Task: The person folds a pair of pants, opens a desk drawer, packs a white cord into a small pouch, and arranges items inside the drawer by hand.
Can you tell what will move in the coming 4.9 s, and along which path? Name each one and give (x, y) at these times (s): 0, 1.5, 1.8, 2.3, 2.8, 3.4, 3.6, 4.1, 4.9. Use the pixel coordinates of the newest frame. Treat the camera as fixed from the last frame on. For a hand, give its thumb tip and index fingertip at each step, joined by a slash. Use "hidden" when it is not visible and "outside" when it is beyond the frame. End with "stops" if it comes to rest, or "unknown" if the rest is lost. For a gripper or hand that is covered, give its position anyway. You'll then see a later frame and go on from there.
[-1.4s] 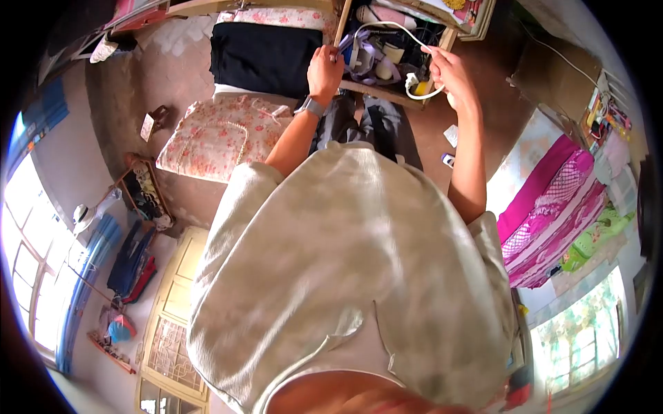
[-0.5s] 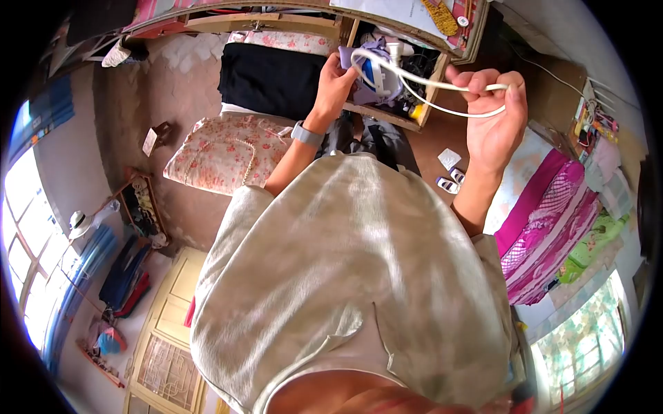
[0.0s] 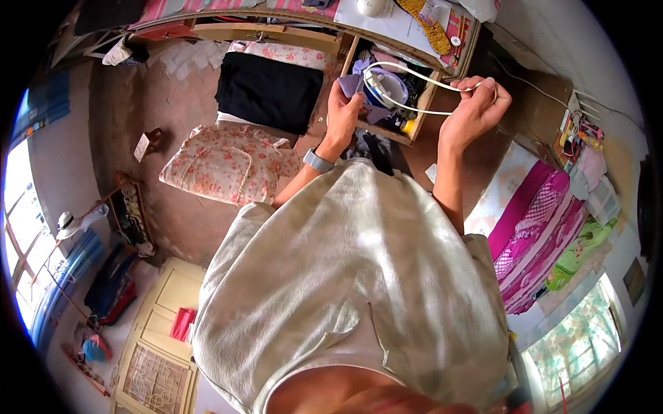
white power cord with plug: (416, 87) (394, 79) (388, 80) (403, 122) (401, 166) (423, 175) (420, 177) (416, 170) (403, 195)
purple cartoon pouch: (371, 89) (384, 79) (377, 79) (375, 125) (391, 149) (402, 167) (402, 169) (401, 170) (384, 185)
left hand: (362, 92)/(358, 84) (379, 91)/(372, 81) (377, 98)/(370, 84) (372, 142)/(372, 129) (370, 119)/(394, 121) (384, 154)/(398, 135) (389, 145)/(400, 134) (391, 147)/(399, 142) (377, 157)/(387, 157)
right hand: (489, 81)/(486, 82) (396, 98)/(401, 71) (394, 98)/(394, 69) (400, 131)/(404, 120) (421, 170)/(415, 166) (442, 173)/(431, 157) (437, 172)/(426, 152) (432, 160)/(425, 151) (402, 211)/(396, 180)

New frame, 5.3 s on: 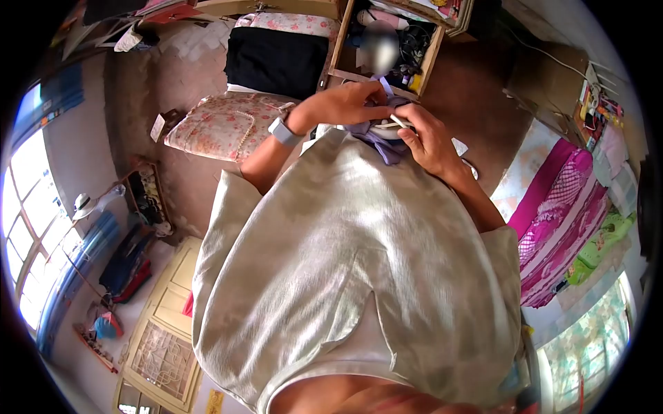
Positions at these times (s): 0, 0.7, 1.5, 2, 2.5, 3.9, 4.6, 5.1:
white power cord with plug: (393, 124) (399, 109) (412, 121) (396, 122) (407, 130) hidden (377, 107) (362, 101)
purple cartoon pouch: (379, 129) (386, 120) (391, 129) (393, 124) (394, 134) (384, 124) (380, 112) (364, 105)
left hand: (387, 110)/(381, 100) (392, 100)/(391, 95) (390, 114)/(390, 103) (376, 103)/(377, 101) (394, 130)/(394, 118) (386, 120)/(386, 111) (374, 115)/(374, 98) (404, 128)/(412, 120)
right hand: (396, 130)/(396, 113) (392, 109)/(407, 97) (401, 121)/(405, 115) (419, 127)/(405, 105) (394, 133)/(413, 127) (380, 125)/(380, 99) (372, 99)/(377, 91) (388, 84)/(379, 97)

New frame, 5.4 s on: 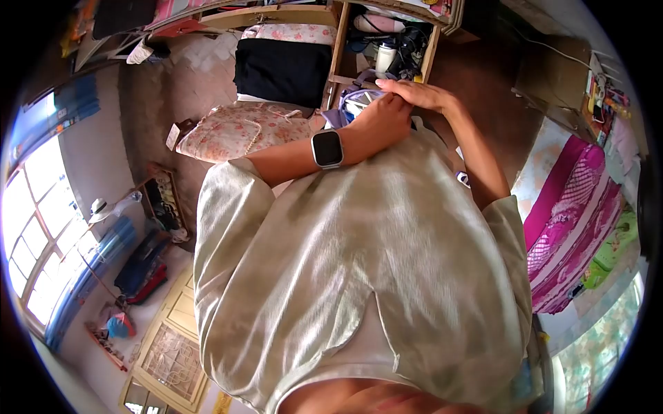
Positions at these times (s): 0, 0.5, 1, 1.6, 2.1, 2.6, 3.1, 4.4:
purple cartoon pouch: (354, 106) (353, 96) (363, 109) (357, 103) (361, 101) (370, 102) (367, 113) (512, 87)
left hand: (395, 124)/(397, 116) (386, 129)/(388, 122) (368, 118)/(369, 111) (355, 111)/(352, 104) (334, 104)/(331, 99) (342, 103)/(341, 100) (329, 114)/(330, 110) (414, 95)/(411, 94)
right hand: (379, 84)/(376, 88) (374, 89)/(374, 104) (370, 132)/(359, 91) (378, 115)/(379, 102) (389, 110)/(390, 102) (387, 120)/(391, 99) (382, 132)/(384, 119) (539, 103)/(535, 90)

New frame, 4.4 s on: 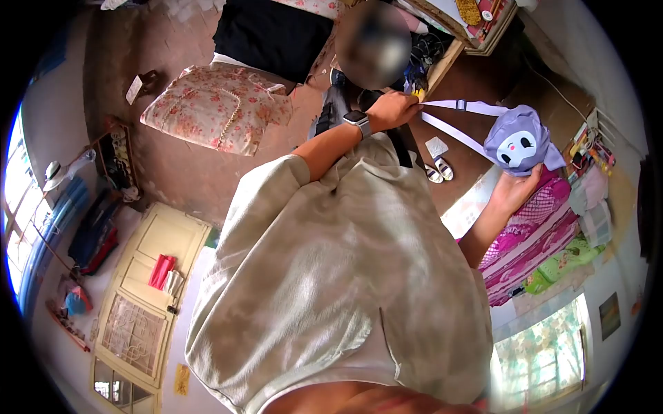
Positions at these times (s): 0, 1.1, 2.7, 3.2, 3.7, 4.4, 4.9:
purple cartoon pouch: (520, 141) (476, 118) hidden hidden hidden hidden hidden
left hand: (421, 110)/(416, 106) (411, 36)/(434, 87) unknown
right hand: (539, 166)/(538, 149) (480, 104)/(481, 97) unknown

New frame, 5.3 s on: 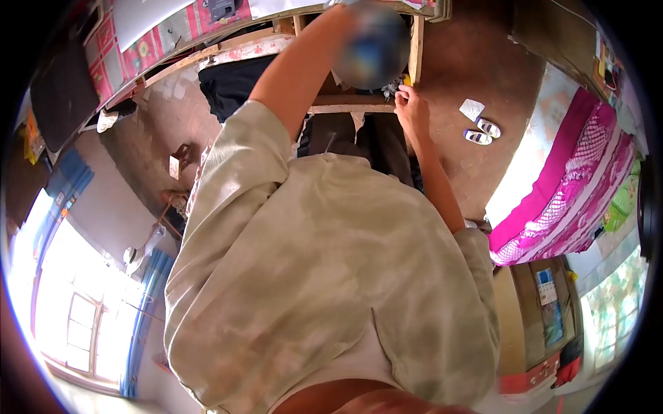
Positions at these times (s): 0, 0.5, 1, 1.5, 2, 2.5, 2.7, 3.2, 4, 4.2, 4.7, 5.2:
yellow tape roll: (407, 81) (407, 81) (407, 81) (397, 90) outside hidden hidden hidden hidden outside stops
bunch of metal keys: (396, 88) (400, 87) (331, 104) (306, 101) outside hidden hidden hidden hidden hidden outside outside
black hair styler with cord: (383, 59) (383, 59) (383, 59) (383, 59) (383, 59) (383, 59) (383, 59) (383, 59) (366, 58) (375, 43) (372, 27) (382, 35)

